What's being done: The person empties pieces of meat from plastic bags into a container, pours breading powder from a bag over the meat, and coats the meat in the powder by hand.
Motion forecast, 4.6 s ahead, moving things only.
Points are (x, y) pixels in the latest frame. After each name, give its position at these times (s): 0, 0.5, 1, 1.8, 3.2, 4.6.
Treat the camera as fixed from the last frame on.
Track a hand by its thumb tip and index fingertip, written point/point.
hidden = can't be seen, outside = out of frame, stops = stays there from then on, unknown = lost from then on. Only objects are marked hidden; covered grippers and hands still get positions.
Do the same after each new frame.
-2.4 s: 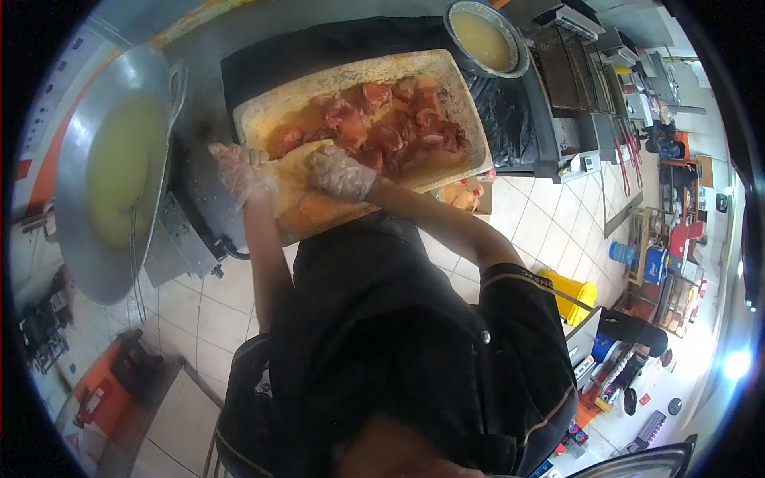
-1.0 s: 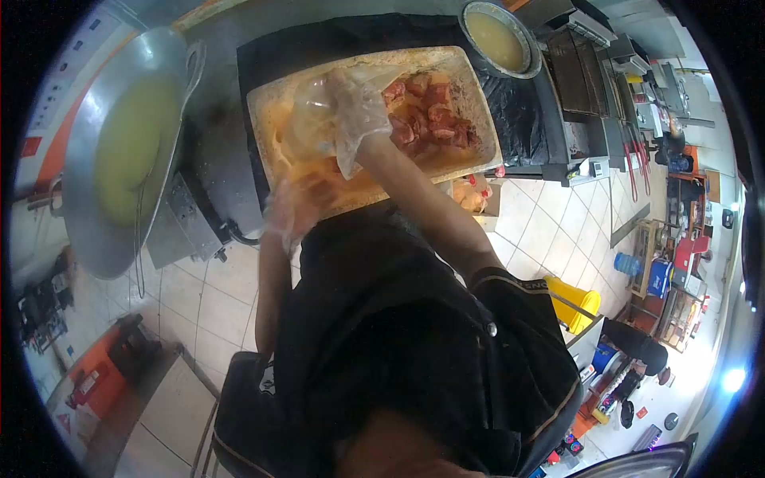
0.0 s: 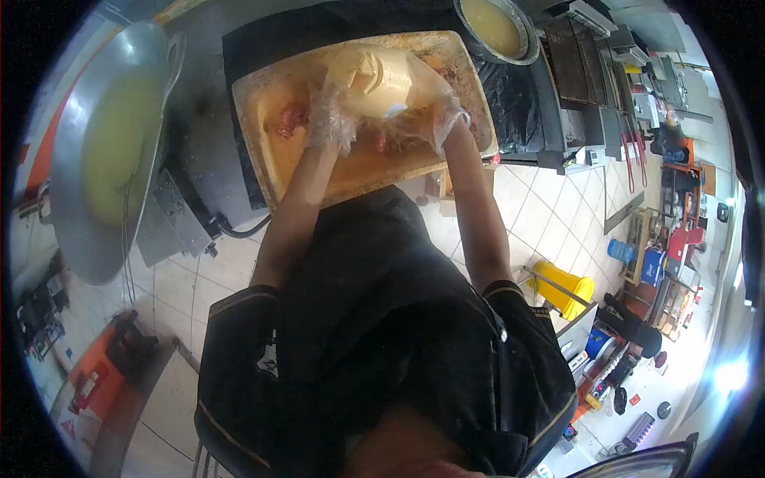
clear plastic breading bag: (378, 81) (397, 70) (393, 80) (288, 130) (307, 110) (307, 110)
pile of raw meat pieces: (388, 134) (388, 134) (388, 134) (388, 134) (409, 96) (413, 93)
left hand: (345, 75)/(343, 60) (388, 63)/(364, 46) (369, 68)/(353, 60) (353, 162)/(353, 147) (377, 80)/(371, 73) (398, 99)/(394, 87)
right hand: (413, 93)/(411, 77) (413, 79)/(416, 66) (435, 66)/(436, 76) (286, 119)/(281, 106) (402, 82)/(404, 69) (407, 88)/(409, 78)

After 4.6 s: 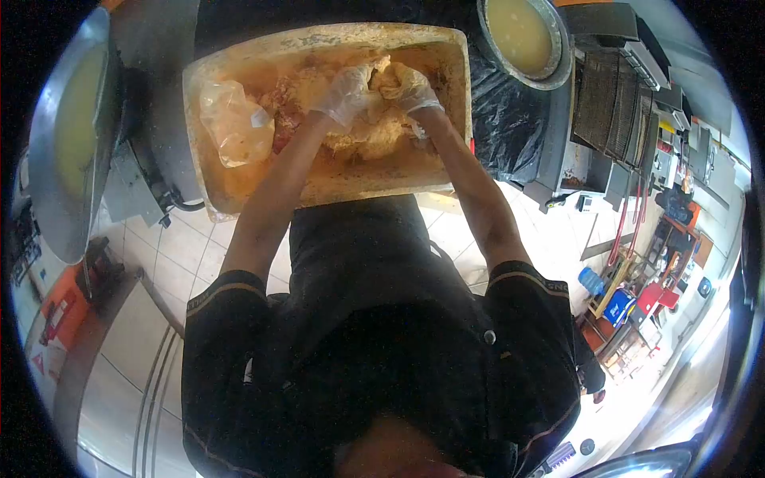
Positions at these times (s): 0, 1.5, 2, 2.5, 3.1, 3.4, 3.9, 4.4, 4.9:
pile of raw meat pieces: (373, 105) (375, 107) (380, 105) (378, 102) (373, 113) (335, 109) (326, 113) (354, 122) (358, 114)
left hand: (371, 95)/(372, 79) (371, 79)/(357, 60) (383, 81)/(358, 58) (351, 65)/(368, 70) (344, 86)/(316, 65) (304, 108)/(298, 76) (302, 85)/(297, 67) (356, 107)/(360, 66) (350, 87)/(349, 58)
right hand: (381, 87)/(388, 74) (375, 78)/(377, 55) (387, 72)/(387, 66) (392, 69)/(385, 63) (406, 81)/(407, 58) (338, 102)/(345, 82) (345, 86)/(350, 69) (381, 98)/(374, 82) (392, 93)/(384, 84)

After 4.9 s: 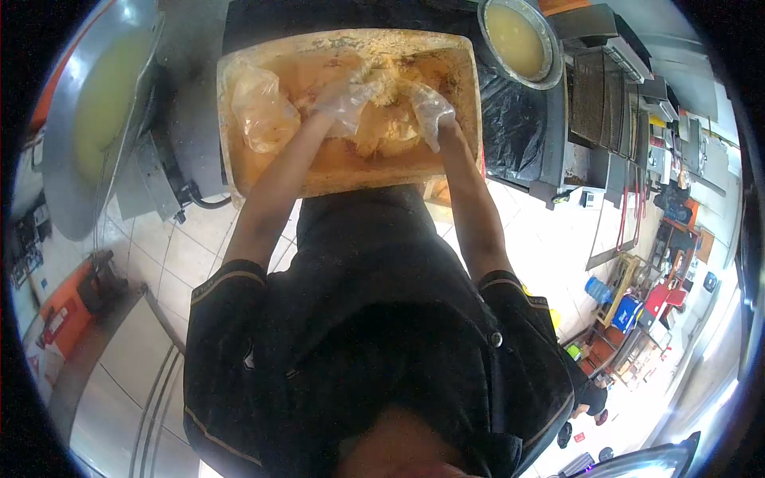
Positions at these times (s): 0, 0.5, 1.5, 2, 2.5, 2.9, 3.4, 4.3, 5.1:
pile of raw meat pieces: (385, 105) (395, 101) (401, 107) (404, 108) (405, 110) (408, 103) (374, 99) (350, 107) (366, 95)
left hand: (375, 84)/(371, 61) (394, 84)/(393, 67) (407, 95)/(419, 70) (396, 100)/(398, 100) (389, 95)/(396, 82) (393, 100)/(397, 95) (338, 78)/(328, 60) (281, 106)/(282, 94) (347, 90)/(341, 66)
right hand: (411, 92)/(403, 85) (405, 95)/(411, 72) (410, 96)/(410, 93) (419, 100)/(410, 95) (436, 92)/(418, 91) (429, 90)/(409, 91) (408, 92)/(421, 88) (369, 85)/(370, 79) (366, 120)/(377, 107)

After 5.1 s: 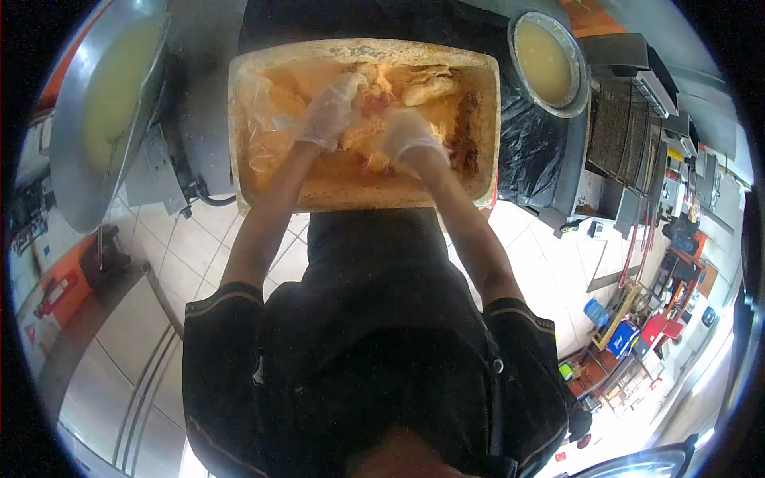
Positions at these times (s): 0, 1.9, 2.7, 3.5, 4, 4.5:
pile of raw meat pieces: (382, 110) (363, 120) (375, 112) (374, 115) (393, 106) (378, 113)
left hand: (363, 103)/(359, 77) (324, 116)/(339, 118) (334, 152)/(335, 148) (335, 133)/(335, 115) (369, 96)/(352, 78) (327, 132)/(348, 95)
right hand: (380, 137)/(393, 123) (401, 130)/(408, 118) (371, 149)/(392, 129) (388, 134)/(394, 115) (404, 130)/(411, 120) (399, 114)/(404, 103)

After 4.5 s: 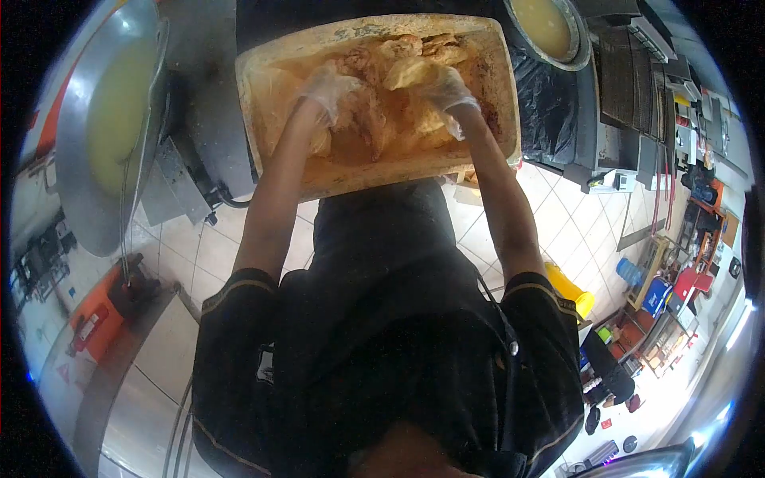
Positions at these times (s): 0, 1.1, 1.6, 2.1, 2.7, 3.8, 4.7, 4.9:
pile of raw meat pieces: (392, 88) (406, 86) (413, 83) (421, 83) (409, 86) (420, 87) stops
left hand: (343, 115)/(359, 77) (375, 92)/(374, 80) (403, 72)/(395, 53) (391, 76)/(385, 63) (383, 111)/(386, 109) (400, 111)/(388, 78) (419, 114)/(426, 92) (400, 112)/(416, 95)
right hand: (414, 86)/(417, 75) (412, 83)/(421, 74) (442, 61)/(437, 39) (443, 74)/(442, 50) (424, 112)/(429, 100) (438, 100)/(437, 90) (463, 109)/(448, 90) (456, 106)/(452, 86)

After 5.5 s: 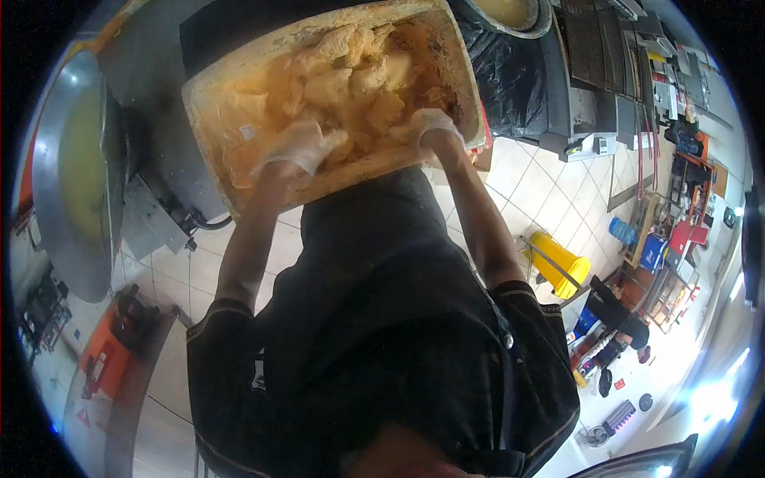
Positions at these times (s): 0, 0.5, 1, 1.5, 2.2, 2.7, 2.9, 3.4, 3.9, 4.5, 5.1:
pile of raw meat pieces: (356, 91) (357, 87) (372, 86) (368, 82) (370, 79) (373, 78) (374, 75) (368, 76) (373, 82) (383, 82) (374, 91)
left hand: (337, 144)/(325, 137) (366, 142)/(363, 125) (382, 114)/(383, 73) (367, 103)/(367, 69) (369, 91)/(368, 78) (366, 97)/(365, 81) (371, 93)/(375, 76) (361, 94)/(366, 74) (358, 87)/(363, 72) (375, 82)/(382, 76) (354, 94)/(350, 87)
right hand: (398, 136)/(416, 128) (392, 128)/(394, 104) (383, 102)/(386, 78) (372, 98)/(369, 71) (381, 86)/(375, 76) (384, 78)/(380, 78) (380, 87)/(383, 74) (384, 87)/(375, 71) (386, 70)/(379, 64) (395, 73)/(377, 74) (401, 80)/(387, 66)

